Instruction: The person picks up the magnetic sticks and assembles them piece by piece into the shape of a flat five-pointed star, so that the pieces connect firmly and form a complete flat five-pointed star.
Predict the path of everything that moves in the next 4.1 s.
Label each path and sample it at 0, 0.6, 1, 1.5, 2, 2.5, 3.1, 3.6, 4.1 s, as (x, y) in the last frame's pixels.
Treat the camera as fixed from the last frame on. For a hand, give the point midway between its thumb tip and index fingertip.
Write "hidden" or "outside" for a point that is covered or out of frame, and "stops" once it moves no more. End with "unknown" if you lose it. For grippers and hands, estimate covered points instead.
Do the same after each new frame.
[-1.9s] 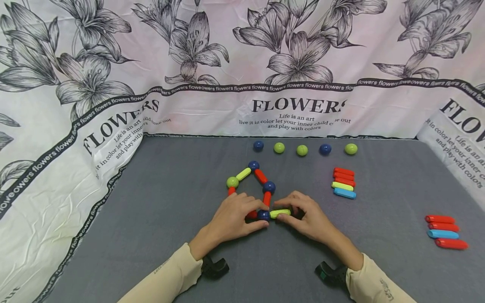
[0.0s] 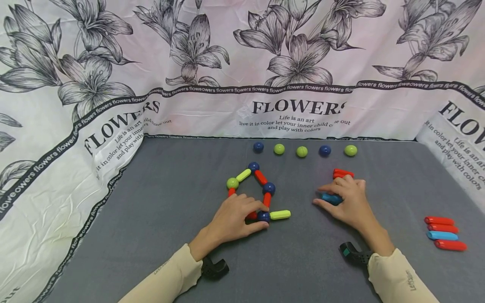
magnetic stick-and-ball frame: (251, 193) (250, 193) (250, 193) (251, 193) (252, 197) (252, 204) stops
yellow-green magnetic stick: (280, 215) (280, 215) (280, 215) (280, 215) (283, 219) stops
light blue magnetic stick: (331, 199) (320, 198) (319, 197) (315, 196) (309, 198) (300, 195) (289, 200) (286, 200) (285, 202)
left hand: (271, 218) (272, 218) (271, 216) (256, 193) (255, 197) (247, 189) (276, 194) stops
right hand: (320, 196) (313, 195) (316, 195) (314, 193) (308, 198) (298, 194) (288, 199) (285, 200) (284, 202)

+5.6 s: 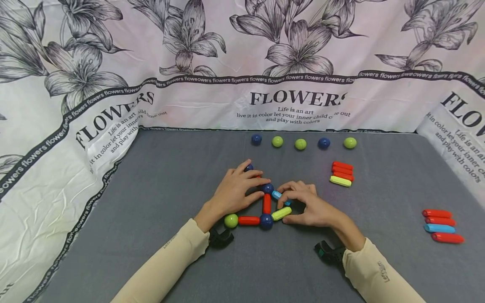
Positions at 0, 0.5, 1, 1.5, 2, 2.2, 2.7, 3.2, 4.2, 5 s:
green magnetic ball: (349, 143) (349, 143) (349, 143) (349, 143) (349, 143) (349, 143) (349, 143) (350, 148) (357, 151) (302, 180)
left hand: (270, 187) (271, 186) (281, 208) (278, 215) stops
right hand: (284, 215) (284, 208) (288, 189) (300, 170) (351, 145) (360, 144) (357, 140) (350, 144) (356, 149) (303, 179)

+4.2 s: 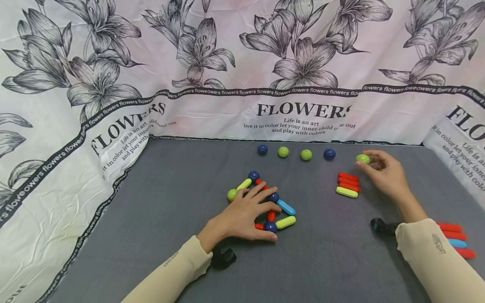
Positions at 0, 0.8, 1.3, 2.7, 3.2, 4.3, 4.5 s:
magnetic stick-and-ball frame: hidden (253, 204) (250, 202) (250, 202) (251, 200) (252, 193) (251, 193)
yellow-green magnetic stick: (286, 222) (286, 222) (286, 222) (283, 220) (282, 222) (277, 219) (275, 221)
green magnetic ball: (363, 160) (309, 188) (301, 203) (298, 215) (297, 217) (294, 219) (291, 222)
right hand: (362, 159) (309, 187) (301, 203) (292, 213) (294, 208) (296, 214) (295, 217)

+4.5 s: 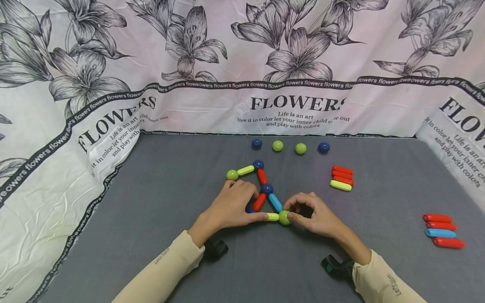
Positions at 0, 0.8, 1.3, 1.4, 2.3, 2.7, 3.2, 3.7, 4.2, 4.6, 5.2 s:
yellow-green magnetic stick: (269, 216) (260, 222) stops
light blue magnetic stick: (275, 203) (271, 210) stops
green magnetic ball: (285, 217) (275, 227) stops
yellow-green magnetic stick: (340, 186) (340, 186) (340, 186) (340, 186) (337, 187) (319, 190) (316, 190) (315, 190) (314, 189) (309, 189) (290, 193)
right hand: (289, 212) (283, 223) (294, 206) (301, 200) (337, 185) (320, 189) (318, 190) (317, 190) (316, 190) (310, 190) (291, 193)

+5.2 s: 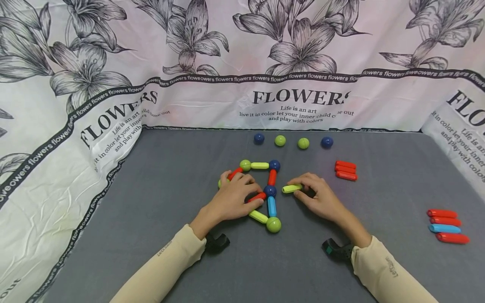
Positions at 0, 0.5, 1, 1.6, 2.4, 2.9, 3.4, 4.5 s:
yellow-green magnetic stick: (293, 189) (289, 191) (287, 191) (287, 191) (286, 192) (286, 192) (286, 192) (291, 200)
red magnetic stick: (346, 176) (346, 176) (346, 176) (346, 176) (346, 176) (345, 176) (330, 178) (302, 184)
right hand: (294, 188) (290, 190) (288, 191) (289, 190) (337, 166) (343, 171) (327, 174) (301, 184)

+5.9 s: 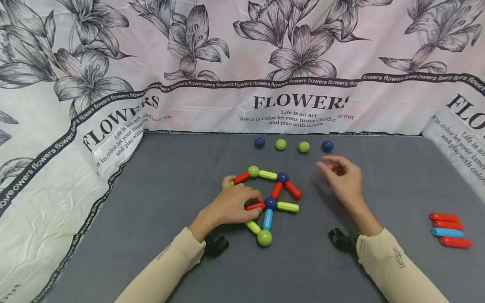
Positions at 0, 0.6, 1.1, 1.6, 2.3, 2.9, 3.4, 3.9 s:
light blue magnetic stick: (268, 220) (266, 219) (262, 217) (259, 217) (260, 219) (259, 223) (260, 225) (259, 227)
dark blue magnetic ball: (327, 146) (328, 150) (319, 158) (308, 186) (301, 197) (297, 202) stops
left hand: (264, 207) (262, 207) (256, 206) (253, 205) (277, 204) stops
right hand: (323, 162) (326, 148) (317, 159) (306, 187) (302, 197) (298, 203) stops

